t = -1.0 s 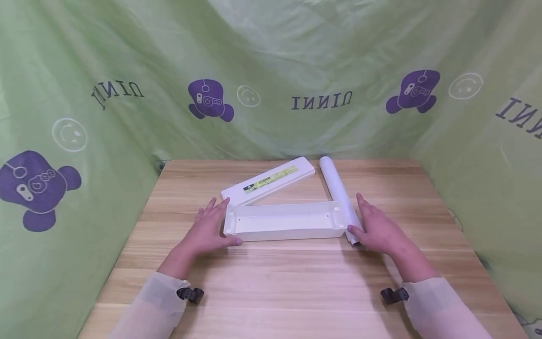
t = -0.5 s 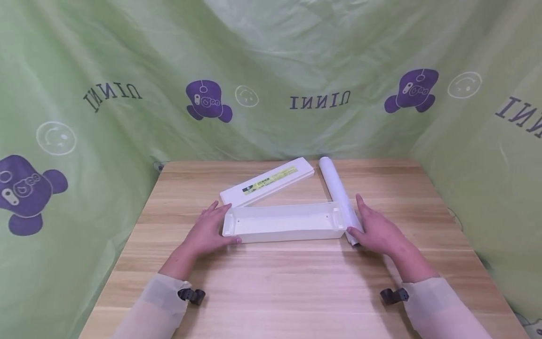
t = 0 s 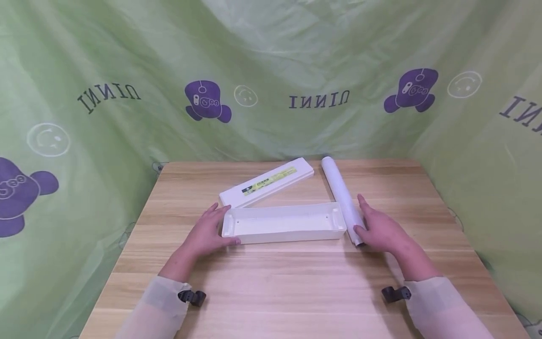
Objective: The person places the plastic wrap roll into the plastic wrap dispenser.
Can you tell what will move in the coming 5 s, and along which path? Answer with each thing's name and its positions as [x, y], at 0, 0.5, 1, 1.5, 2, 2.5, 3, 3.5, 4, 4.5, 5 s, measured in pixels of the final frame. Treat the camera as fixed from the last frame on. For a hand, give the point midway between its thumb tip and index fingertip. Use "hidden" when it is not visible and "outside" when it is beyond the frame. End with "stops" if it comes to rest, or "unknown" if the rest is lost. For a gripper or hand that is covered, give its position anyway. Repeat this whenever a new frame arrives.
white plastic wrap roll: [342, 199] [342, 198] [342, 198] [341, 198] [344, 197] [346, 189] [344, 189] [340, 188] [336, 186] [327, 190] [322, 191]
right hand: [358, 211] [349, 217] [350, 216] [352, 216] [356, 214] [359, 209] [358, 209] [356, 210] [352, 209] [346, 213] [343, 215]

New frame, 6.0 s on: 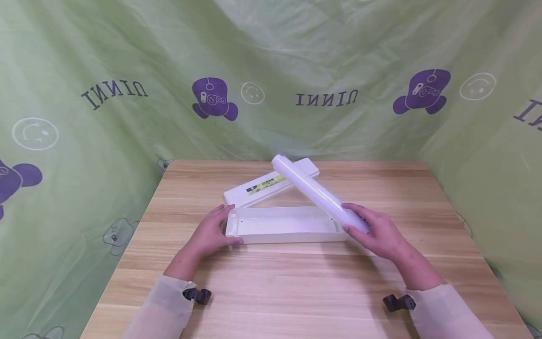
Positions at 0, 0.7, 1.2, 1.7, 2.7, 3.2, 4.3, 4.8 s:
white plastic wrap roll: [322, 195] [316, 201] [313, 204] [310, 207] [302, 213] [297, 219] [291, 223] [290, 223]
right hand: [346, 218] [345, 219] [344, 221] [341, 222] [336, 224] [331, 228] [324, 229] [322, 227]

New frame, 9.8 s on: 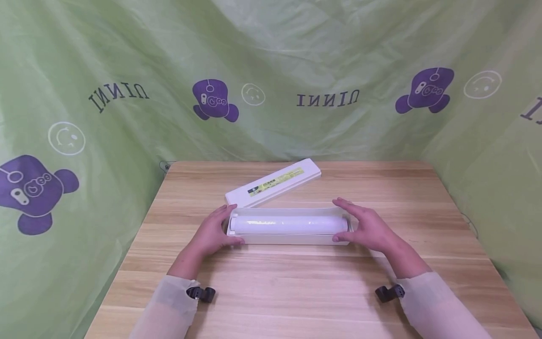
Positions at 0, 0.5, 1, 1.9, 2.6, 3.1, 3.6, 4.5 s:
left hand: [240, 223] [240, 223] [241, 223] [240, 223] [240, 222] [240, 218] [238, 211] [236, 199]

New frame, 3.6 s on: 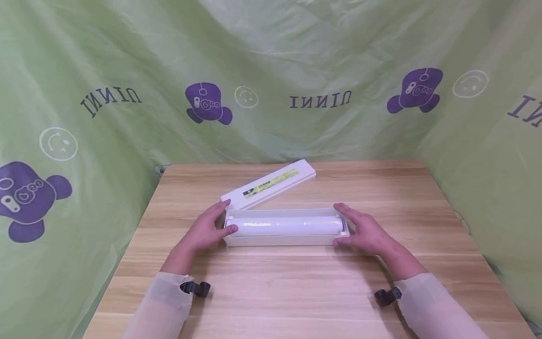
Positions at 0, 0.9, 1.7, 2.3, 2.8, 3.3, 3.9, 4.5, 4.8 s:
left hand: [233, 214] [231, 201] unknown

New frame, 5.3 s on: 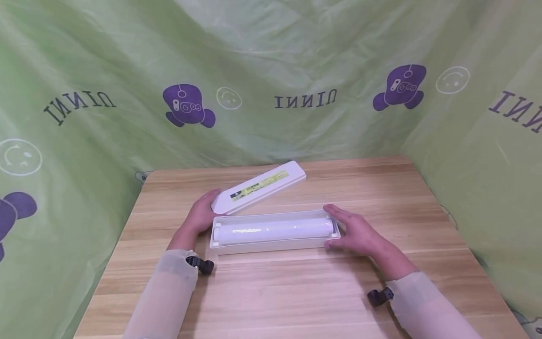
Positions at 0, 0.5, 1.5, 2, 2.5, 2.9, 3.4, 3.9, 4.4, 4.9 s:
white dispenser lid with green label: [258, 187] [258, 188] [254, 188] [251, 185] [250, 182] [254, 182] [257, 186] [262, 191] [267, 196] [271, 202]

